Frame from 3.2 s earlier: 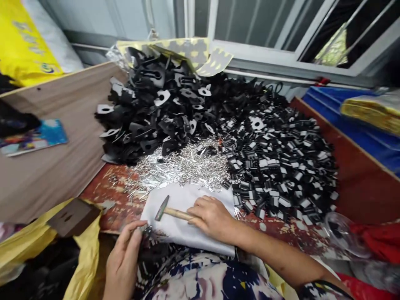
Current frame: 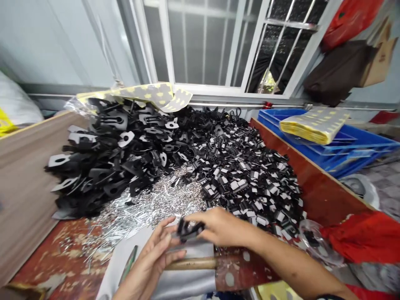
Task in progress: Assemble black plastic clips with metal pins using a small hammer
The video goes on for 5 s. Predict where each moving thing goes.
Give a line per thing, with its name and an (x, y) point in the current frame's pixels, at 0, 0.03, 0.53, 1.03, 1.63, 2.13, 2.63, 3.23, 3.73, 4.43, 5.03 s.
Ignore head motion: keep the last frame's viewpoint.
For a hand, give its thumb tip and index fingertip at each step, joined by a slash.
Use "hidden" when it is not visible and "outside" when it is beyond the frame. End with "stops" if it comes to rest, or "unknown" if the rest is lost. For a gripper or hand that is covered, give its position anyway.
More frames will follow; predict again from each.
black clip plate with round hole: hidden hidden hidden (198, 155) (151, 235) (146, 259) (146, 267) (151, 264) (145, 270) (140, 266) (124, 275)
small black clip lever: hidden hidden hidden hidden hidden (234, 165) (212, 192) (157, 259) (144, 280) (140, 277) (122, 288)
left hand: (171, 233)/(173, 219) (166, 234)/(169, 221) (139, 257)/(150, 250) (134, 259)/(144, 256) (155, 259)/(153, 253) (134, 272)/(140, 267) (139, 281)/(143, 285) (152, 273)/(158, 270) (144, 282)/(149, 284) (146, 277)/(143, 295) (131, 282)/outside

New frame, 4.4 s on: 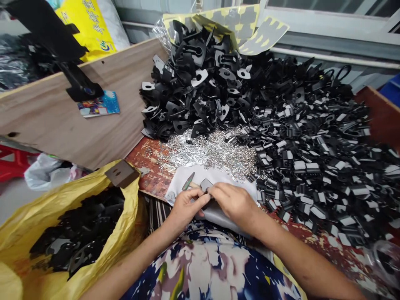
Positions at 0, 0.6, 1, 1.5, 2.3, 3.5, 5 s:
black clip plate with round hole: (206, 187) (197, 187) (187, 187) (177, 184) (180, 188) (175, 208) hidden
small black clip lever: (205, 194) (192, 194) (184, 194) (171, 195) (179, 195) hidden hidden
left hand: (212, 197)/(205, 206) (200, 193)/(194, 203) (186, 195)/(183, 202) (170, 190)/(171, 196) (177, 184)/(181, 190) (172, 201)/(178, 203) unknown
right hand: (216, 196)/(210, 196) (207, 205)/(192, 198) (205, 167)/(201, 170) (201, 160)/(200, 163) (183, 187)/(185, 191) (223, 201)/(224, 200) (198, 139)/(190, 137)

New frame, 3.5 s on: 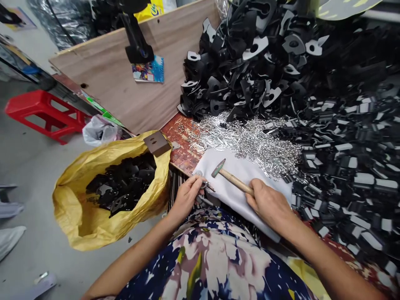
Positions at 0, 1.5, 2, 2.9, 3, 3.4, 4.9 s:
small hammer with wooden handle: (245, 188) (246, 197) stops
black clip plate with round hole: hidden hidden (268, 126) (238, 185) (233, 176) (220, 173) (246, 186)
small black clip lever: hidden hidden hidden hidden (327, 145) (333, 148) (248, 188)
right hand: (251, 194)/(252, 193) (238, 123)/(229, 120) (273, 126)/(277, 126) (325, 147)/(326, 136) (324, 148)/(325, 142) (333, 151)/(328, 142) (257, 194)/(250, 180)

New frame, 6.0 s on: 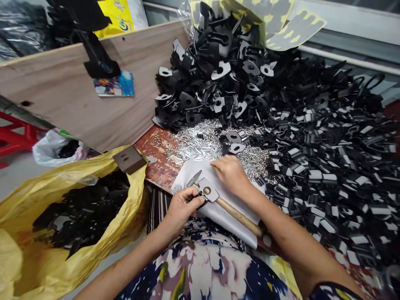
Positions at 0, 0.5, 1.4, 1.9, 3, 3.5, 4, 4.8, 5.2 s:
small hammer with wooden handle: (227, 207) (227, 207) hidden hidden (228, 203) (218, 197) (228, 203) stops
black clip plate with round hole: (207, 191) (188, 182) (189, 183) (188, 183) (185, 199) hidden hidden hidden hidden
small black clip lever: (202, 197) (179, 192) (184, 194) (181, 187) hidden hidden hidden hidden hidden
black clip plate with round hole: (236, 148) (236, 148) (236, 148) (236, 148) (236, 148) (236, 148) (239, 142) (201, 129) (193, 141)
small black clip lever: hidden hidden hidden hidden hidden hidden hidden (297, 153) (253, 178)
black clip plate with round hole: (233, 137) (233, 137) (233, 137) (233, 137) (233, 137) (233, 137) (237, 132) (212, 128) (200, 126)
left hand: (206, 198)/(199, 205) (175, 185)/(177, 189) (185, 183)/(185, 188) (186, 192)/(180, 190) (184, 193)/(190, 198) unknown
right hand: (215, 167)/(211, 170) (212, 152)/(209, 155) (192, 193)/(182, 196) (185, 198)/(183, 201) (233, 214)/(223, 196) (224, 198)/(220, 195) (242, 152)/(236, 148) (297, 156)/(296, 149) (258, 175)/(253, 172)

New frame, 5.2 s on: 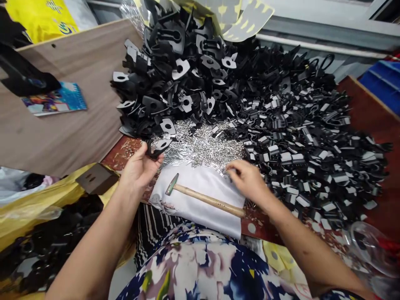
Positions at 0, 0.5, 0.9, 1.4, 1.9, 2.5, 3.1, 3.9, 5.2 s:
black clip plate with round hole: (160, 147) (166, 190) (193, 200) (192, 207) (201, 193) (193, 199) (192, 195) (188, 196) (170, 189)
small black clip lever: (227, 172) (204, 188) (208, 182) (211, 182) (205, 196) (193, 204) (193, 198) (184, 201) (171, 200)
left hand: (147, 140)/(149, 143) (156, 191)/(161, 189) (188, 207)/(189, 209) (185, 208)/(186, 214) (204, 204)/(205, 204) (194, 204)/(194, 206) (195, 201)/(193, 203) (187, 199)/(181, 207) (170, 188)/(174, 194)
right hand: (232, 168)/(227, 166) (212, 192)/(203, 189) (214, 183)/(207, 180) (216, 186)/(213, 184) (210, 193)/(200, 190) (204, 199)/(194, 194) (216, 172)/(215, 174) (211, 165)/(210, 172) (181, 197)/(175, 202)

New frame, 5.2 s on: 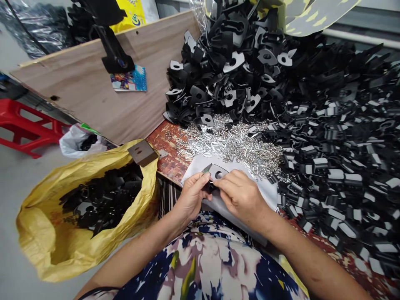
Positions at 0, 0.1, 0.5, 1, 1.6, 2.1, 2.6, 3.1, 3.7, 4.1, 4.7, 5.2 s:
small hammer with wooden handle: hidden hidden hidden (230, 195) (225, 201) (230, 196) (235, 200) stops
black clip plate with round hole: (216, 176) (216, 176) (214, 173) (184, 186) (194, 192) (193, 192) hidden hidden hidden hidden hidden hidden
black clip plate with round hole: (207, 121) (207, 121) (207, 121) (207, 121) (207, 121) (207, 121) (208, 124) (206, 164) (207, 177) (223, 181) (240, 185) (235, 188)
small black clip lever: hidden hidden hidden hidden hidden hidden hidden hidden (283, 131) (253, 170) (244, 190) (237, 195)
left hand: (212, 175)/(211, 182) (212, 175)/(211, 182) (211, 174)/(206, 183) (182, 188)/(185, 184) (192, 186)/(197, 195) (186, 185)/(192, 189) unknown
right hand: (221, 186)/(213, 190) (217, 187)/(213, 192) (209, 186)/(207, 196) (223, 196)/(229, 194) (245, 210)/(235, 193) (236, 205)/(228, 189) (214, 135)/(212, 127) (219, 156)/(211, 154) (286, 133)/(278, 131) (252, 171)/(248, 168) (252, 188)/(240, 182) (242, 198)/(234, 188)

